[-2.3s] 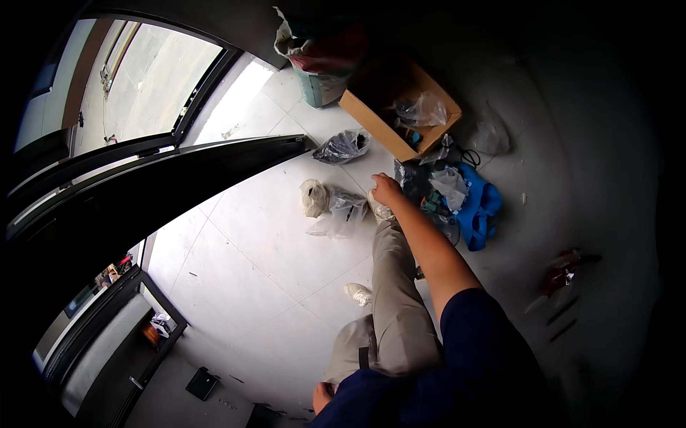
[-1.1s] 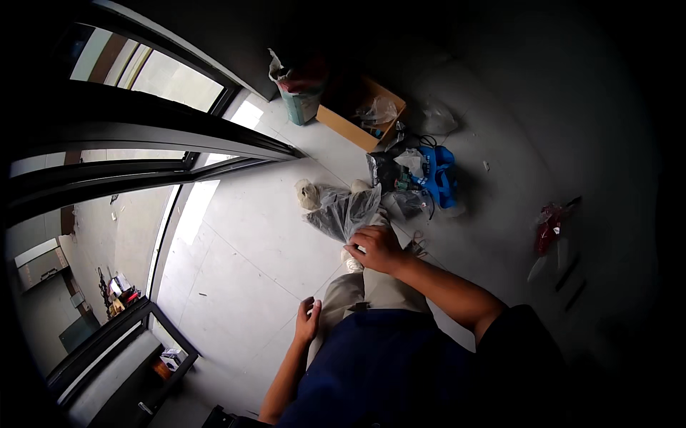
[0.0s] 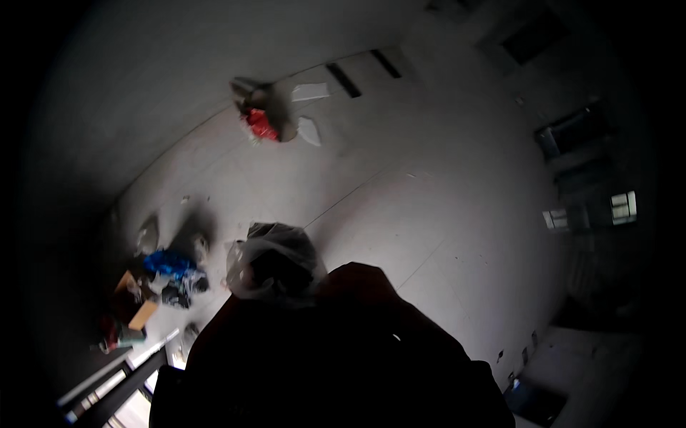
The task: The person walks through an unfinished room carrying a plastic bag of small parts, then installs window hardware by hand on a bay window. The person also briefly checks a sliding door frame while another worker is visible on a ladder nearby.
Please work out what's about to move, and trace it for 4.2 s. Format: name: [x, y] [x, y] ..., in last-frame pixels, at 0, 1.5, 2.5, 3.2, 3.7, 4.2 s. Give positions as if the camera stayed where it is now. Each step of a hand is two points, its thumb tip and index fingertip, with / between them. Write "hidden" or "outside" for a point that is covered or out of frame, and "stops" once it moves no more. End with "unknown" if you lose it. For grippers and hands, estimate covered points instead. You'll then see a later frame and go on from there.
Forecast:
clear plastic bag of small black parts: [274, 264] [477, 98] [500, 85] [495, 53] [476, 47] [473, 27]
left hand: [248, 260]/[274, 254] [468, 89]/[472, 107] [493, 71]/[499, 85] [490, 47]/[498, 57] [473, 41]/[476, 47] [473, 24]/[474, 29]
right hand: [319, 312]/[311, 305] [484, 103]/[483, 103] [526, 95]/[526, 94] [500, 95]/[499, 99] [486, 103]/[486, 106] [483, 53]/[482, 54]

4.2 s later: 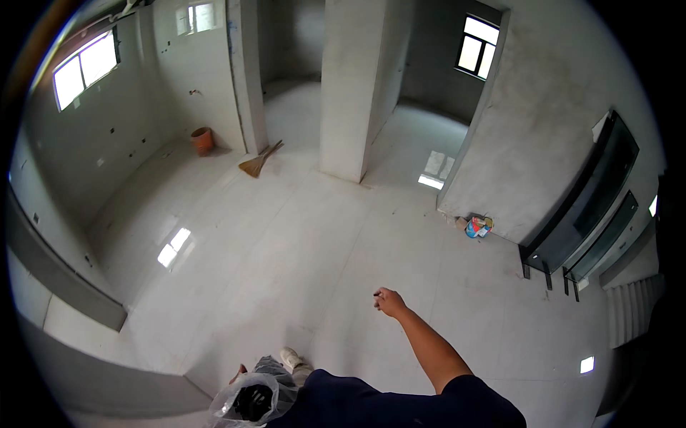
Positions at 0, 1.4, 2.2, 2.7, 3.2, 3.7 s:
clear plastic bag of small black parts: [255, 396] [254, 134] [333, 111] [377, 101] [399, 105] [394, 115]
left hand: [252, 363]/[275, 372] [260, 127]/[263, 133] [344, 105]/[346, 108] [383, 99]/[384, 101] [400, 105]/[403, 106] [387, 112]/[387, 110]
right hand: [375, 302]/[376, 303] [329, 210]/[332, 212] [376, 196]/[377, 200] [403, 202]/[403, 206] [426, 175]/[428, 181] [438, 165]/[440, 169]

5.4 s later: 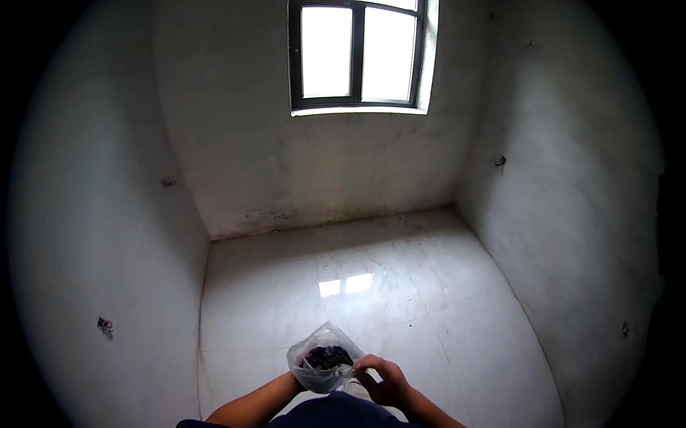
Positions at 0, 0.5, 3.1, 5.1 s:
clear plastic bag of small black parts: [325, 360] [282, 320] [383, 154] [359, 145]
left hand: [314, 369]/[336, 367] [263, 310]/[296, 318] [316, 112]/[315, 97] unknown
right hand: [351, 389]/[354, 382] [314, 292]/[313, 280] [395, 135]/[394, 137] [386, 148]/[386, 146]

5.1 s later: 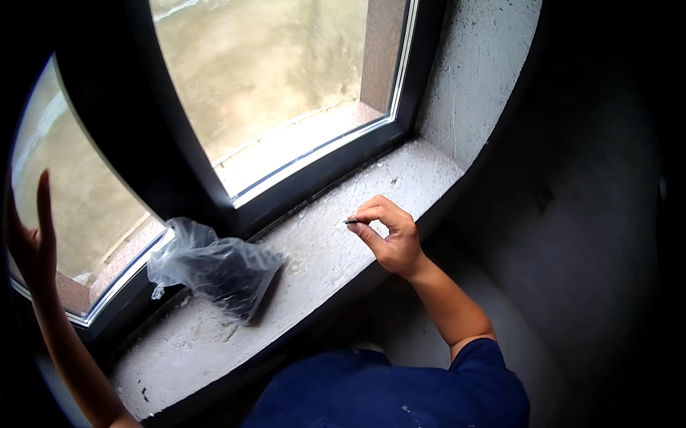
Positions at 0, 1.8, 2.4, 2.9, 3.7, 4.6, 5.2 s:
small black plastic wedge: [353, 221] [412, 69] hidden hidden hidden hidden hidden
right hand: [354, 228]/[354, 221] [411, 72]/[414, 75] [409, 71]/[413, 76] [415, 69]/[418, 77] [415, 69]/[419, 78] [354, 82]/[365, 53] [347, 48]/[356, 15]

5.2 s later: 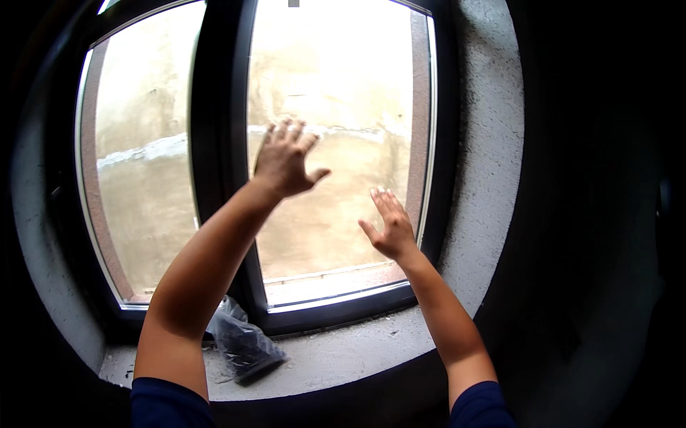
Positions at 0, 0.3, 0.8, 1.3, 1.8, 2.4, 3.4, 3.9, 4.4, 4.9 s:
clear plastic bag of small black parts: [244, 345] [244, 345] [244, 345] [233, 340] [251, 343] [242, 334] [229, 344] [227, 343] [231, 344] [234, 343]
small black plastic wedge: hidden hidden hidden hidden hidden [249, 267] [338, 293] [306, 288] [271, 282] [267, 279]
left hand: [322, 172]/[312, 135] [272, 300]/[267, 266] [198, 368]/[191, 358] [259, 371]/[212, 342] [256, 377]/[215, 342] [257, 374]/[213, 340] [249, 380]/[225, 360] [250, 380]/[230, 362] [248, 379]/[222, 352] [252, 381]/[218, 351]
right hand: [361, 222]/[372, 195] [313, 312]/[310, 305] [231, 310]/[226, 305] [213, 324]/[220, 326] [247, 330]/[244, 331] [253, 270]/[254, 268] [345, 292]/[342, 290] [306, 303]/[303, 300] [276, 286]/[275, 282] [268, 284]/[277, 287]

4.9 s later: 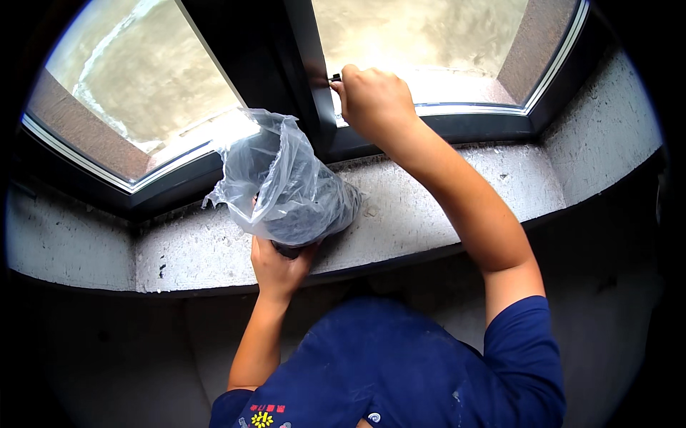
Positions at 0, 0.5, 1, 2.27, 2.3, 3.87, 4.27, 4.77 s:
clear plastic bag of small black parts: [287, 187] [290, 193] [279, 188] [280, 185] [281, 186] [317, 186] stops
left hand: [316, 241]/[265, 204] [314, 247]/[288, 215] [313, 237]/[267, 210] [318, 233]/[246, 197] [316, 233]/[243, 198] [319, 103]/[325, 97] [302, 37]/[302, 33] [310, 32]/[299, 29]
right hand: [339, 87]/[353, 90] [345, 93]/[354, 95] [343, 102]/[353, 92] [324, 83]/[313, 57] [323, 83]/[312, 58] unknown

